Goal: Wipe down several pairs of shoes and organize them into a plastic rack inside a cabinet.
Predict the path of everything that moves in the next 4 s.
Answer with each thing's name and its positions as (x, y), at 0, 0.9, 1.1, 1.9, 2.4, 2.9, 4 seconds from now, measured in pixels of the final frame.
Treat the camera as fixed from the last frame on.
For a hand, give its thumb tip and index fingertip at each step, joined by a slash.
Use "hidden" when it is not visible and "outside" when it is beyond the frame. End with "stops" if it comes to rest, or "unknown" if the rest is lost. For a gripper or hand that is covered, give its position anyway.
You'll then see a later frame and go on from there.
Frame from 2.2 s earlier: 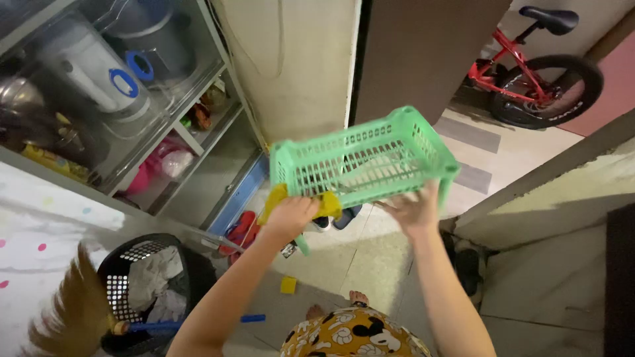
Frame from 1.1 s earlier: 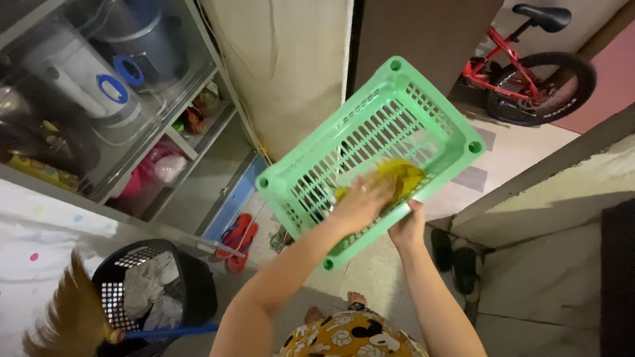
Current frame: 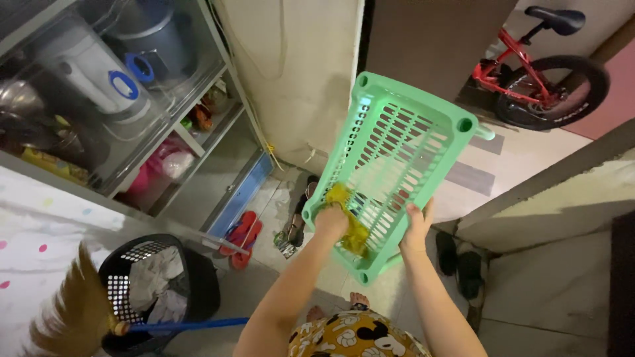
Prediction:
green plastic rack: (389, 174) (344, 198) (350, 193) (372, 177) (384, 170) (414, 158) (373, 178)
yellow cloth: (347, 218) (394, 108) (405, 137) (305, 124) (313, 159) (312, 197) (328, 154)
left hand: (341, 211)/(336, 208) (410, 135)/(402, 118) (407, 130)/(397, 127) (309, 107)/(284, 87) (328, 142)/(311, 125) (322, 199)/(309, 187) (344, 170)/(335, 149)
right hand: (412, 205)/(419, 187) (377, 223)/(382, 195) (378, 225)/(384, 193) (404, 220)/(403, 190) (412, 219)/(413, 186) (436, 210)/(440, 182) (393, 221)/(405, 187)

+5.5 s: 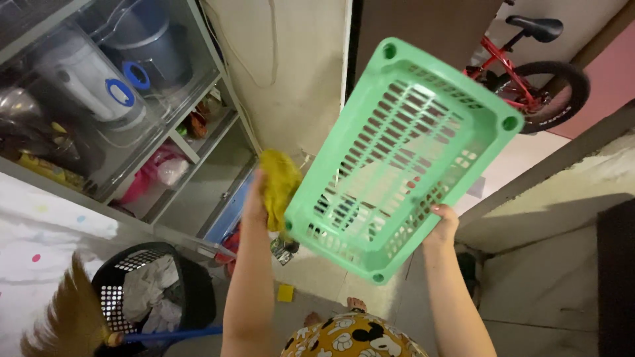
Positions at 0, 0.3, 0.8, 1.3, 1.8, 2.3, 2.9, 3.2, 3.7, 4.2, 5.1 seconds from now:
green plastic rack: (397, 164) (389, 173) (382, 183) (375, 189) (371, 187) (378, 182) (367, 199) (377, 190) (387, 193) (386, 189) (376, 195)
yellow cloth: (280, 186) (302, 220) (342, 203) (329, 195) (323, 189) (353, 220) (308, 199) (335, 226) (291, 216) (275, 195) (315, 166)
left hand: (261, 170)/(276, 163) (324, 211)/(314, 182) (346, 233)/(361, 207) (333, 189)/(325, 176) (350, 191)/(345, 177) (343, 213)/(349, 200) (308, 206)/(304, 198) (347, 237)/(343, 231) (277, 218)/(281, 209) (284, 199)/(255, 187) (306, 154)/(304, 155)
right hand: (433, 209)/(422, 179) (431, 201)/(426, 190) (387, 177)/(389, 168) (390, 214)/(379, 187) (391, 221)/(382, 193) (383, 211)/(382, 188) (368, 197)/(373, 189) (392, 185)/(386, 182) (413, 185)/(410, 179) (384, 207)/(395, 187) (378, 226)/(374, 210)

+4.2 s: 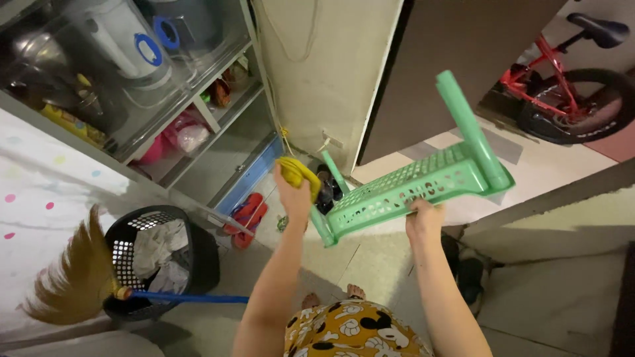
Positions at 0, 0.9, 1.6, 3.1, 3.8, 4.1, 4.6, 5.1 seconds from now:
green plastic rack: (417, 186) (403, 190) (408, 191) (375, 199) (390, 195) (400, 196) (390, 191) (375, 195)
yellow cloth: (299, 176) (347, 152) (291, 142) (342, 159) (339, 199) (303, 194) (319, 194) (333, 182)
left hand: (307, 181)/(279, 165) (341, 139)/(337, 139) (277, 132)/(285, 123) (351, 168)/(358, 156) (342, 180)/(348, 174) (303, 162)/(297, 172) (335, 191)/(326, 186) (344, 194)/(334, 190)
right hand: (412, 205)/(427, 186) (400, 223)/(399, 205) (424, 218)/(425, 202) (374, 225)/(394, 221) (368, 226)/(388, 220) (364, 226)/(378, 221) (367, 232)/(364, 219) (388, 228)/(390, 216)

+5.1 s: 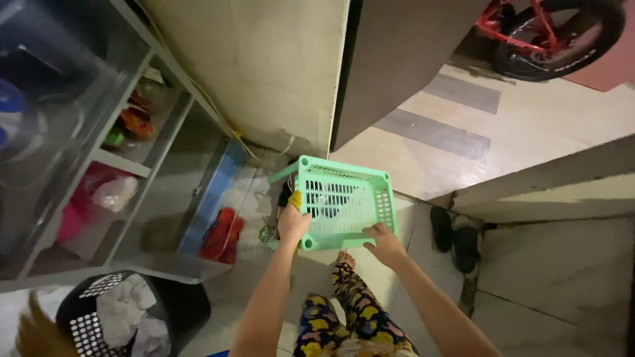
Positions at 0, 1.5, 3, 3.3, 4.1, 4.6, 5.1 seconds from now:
green plastic rack: (345, 204) (349, 224) (349, 224) (349, 224) (349, 224) hidden hidden
yellow cloth: (295, 202) (307, 208) (253, 228) (240, 209) (228, 202) (201, 190) (205, 171)
left hand: (309, 215)/(297, 211) (309, 196)/(302, 194) (244, 230)/(244, 225) (230, 205)/(225, 201) (215, 197)/(219, 191) (180, 186)/(180, 180) (215, 163)/(209, 157)
right hand: (364, 244)/(364, 229) (312, 189)/(312, 186) (264, 211)/(261, 212) (235, 202)/(232, 200) (239, 195)/(235, 187) (242, 186)/(239, 179) (239, 185)/(239, 175)

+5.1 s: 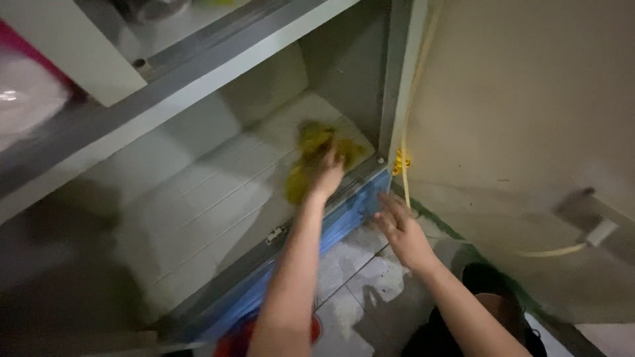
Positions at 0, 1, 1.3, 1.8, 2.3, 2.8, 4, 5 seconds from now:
yellow cloth: (317, 159) (342, 170) (293, 150) (293, 139) (305, 171) (156, 235) (295, 198) (340, 152)
left hand: (342, 155)/(336, 141) (355, 172)/(355, 163) (308, 140)/(302, 129) (337, 112)/(317, 98) (341, 184)/(343, 165) (183, 215)/(159, 210) (335, 202)/(341, 184) (365, 158)/(362, 148)
right hand: (378, 215)/(383, 195) (367, 208)/(358, 190) (368, 210)/(357, 186) (364, 210)/(355, 187) (380, 219)/(365, 195) (344, 245)/(338, 217) (408, 258)/(404, 229) (430, 246)/(437, 214)

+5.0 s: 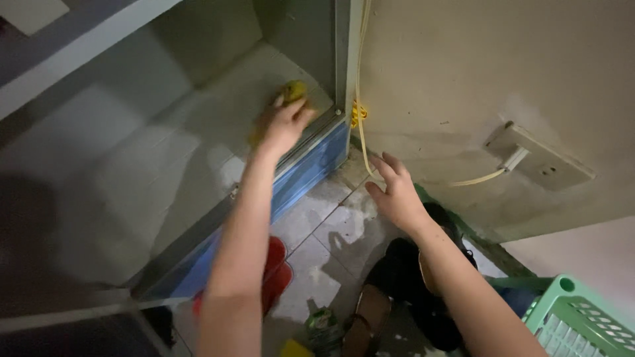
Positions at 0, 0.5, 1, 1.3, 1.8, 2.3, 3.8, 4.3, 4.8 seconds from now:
green plastic rack: (580, 322) (580, 322) (580, 322) (580, 322) (580, 322) (580, 322) (535, 352) (401, 238) (330, 288)
yellow cloth: (283, 107) (286, 129) (207, 185) (145, 233) (326, 213) (477, 228) (538, 245) (488, 217) (457, 194)
left hand: (307, 111)/(305, 103) (320, 127)/(316, 111) (216, 187)/(218, 180) (175, 239)/(156, 233) (316, 186)/(313, 181) (429, 227)/(430, 224) (380, 239)/(381, 230) (279, 209)/(282, 196) (199, 265)/(200, 235)
right hand: (368, 186)/(372, 156) (368, 185)/(369, 153) (338, 198)/(337, 169) (336, 208)/(335, 177) (371, 222)/(370, 185) (498, 220)/(490, 199) (565, 194)/(518, 180) (511, 186)/(491, 159) (472, 157)/(463, 160)

